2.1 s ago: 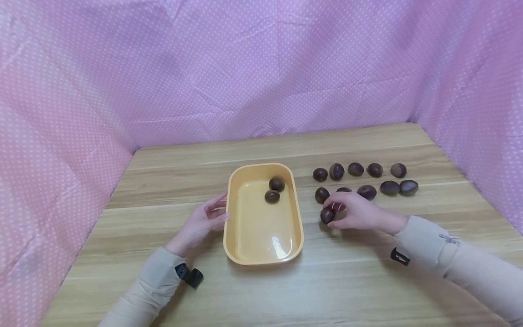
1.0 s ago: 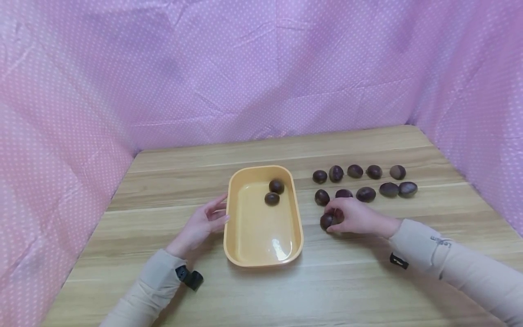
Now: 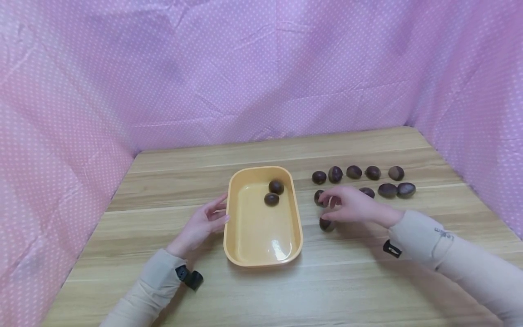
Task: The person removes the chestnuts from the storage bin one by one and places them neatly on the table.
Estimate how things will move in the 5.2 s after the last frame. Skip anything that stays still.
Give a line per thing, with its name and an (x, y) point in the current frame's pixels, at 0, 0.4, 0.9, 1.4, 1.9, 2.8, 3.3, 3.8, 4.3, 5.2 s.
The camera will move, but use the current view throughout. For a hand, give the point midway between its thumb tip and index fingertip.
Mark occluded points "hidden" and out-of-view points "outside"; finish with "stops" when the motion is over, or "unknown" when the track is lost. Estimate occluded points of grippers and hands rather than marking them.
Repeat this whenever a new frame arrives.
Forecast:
dark brown chestnut: (271, 200) (271, 200) (271, 200) (271, 200) (271, 200) (270, 199) (268, 199) (264, 200) (258, 200) (272, 202)
right hand: (321, 212) (306, 196) (282, 183) (261, 177) (255, 189) (266, 202) (271, 200) (266, 201) (260, 204) (270, 207)

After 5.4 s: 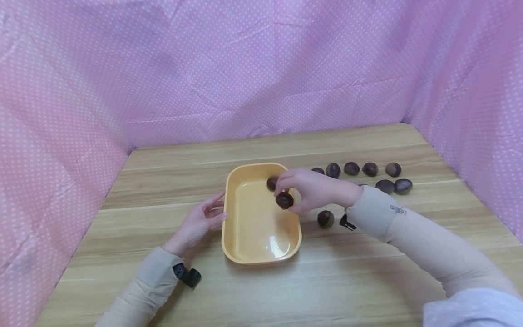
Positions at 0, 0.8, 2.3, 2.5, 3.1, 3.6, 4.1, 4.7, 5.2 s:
dark brown chestnut: (284, 200) (335, 202) (352, 216) stops
right hand: (282, 204) (333, 206) (350, 220) (349, 221) (347, 211) (333, 200) (301, 182) (275, 169) (268, 177)

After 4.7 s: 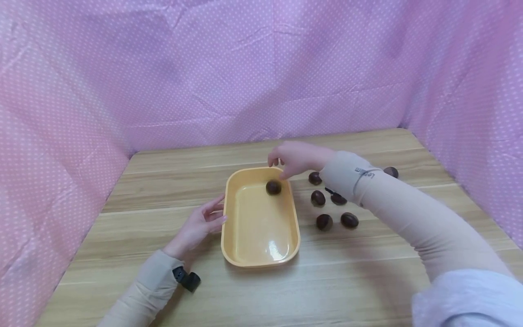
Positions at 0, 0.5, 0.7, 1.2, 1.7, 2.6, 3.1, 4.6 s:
dark brown chestnut: (273, 187) (273, 187) (273, 187) (273, 188) (272, 188) (272, 190) (262, 176) (298, 180)
right hand: (274, 172) (268, 180) (268, 184) (268, 188) (272, 189) (274, 189) (261, 180) (295, 186)

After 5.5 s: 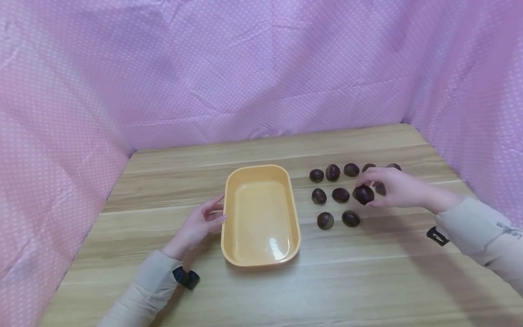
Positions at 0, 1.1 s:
dark brown chestnut: (364, 194) (372, 214)
right hand: (362, 199) (370, 219)

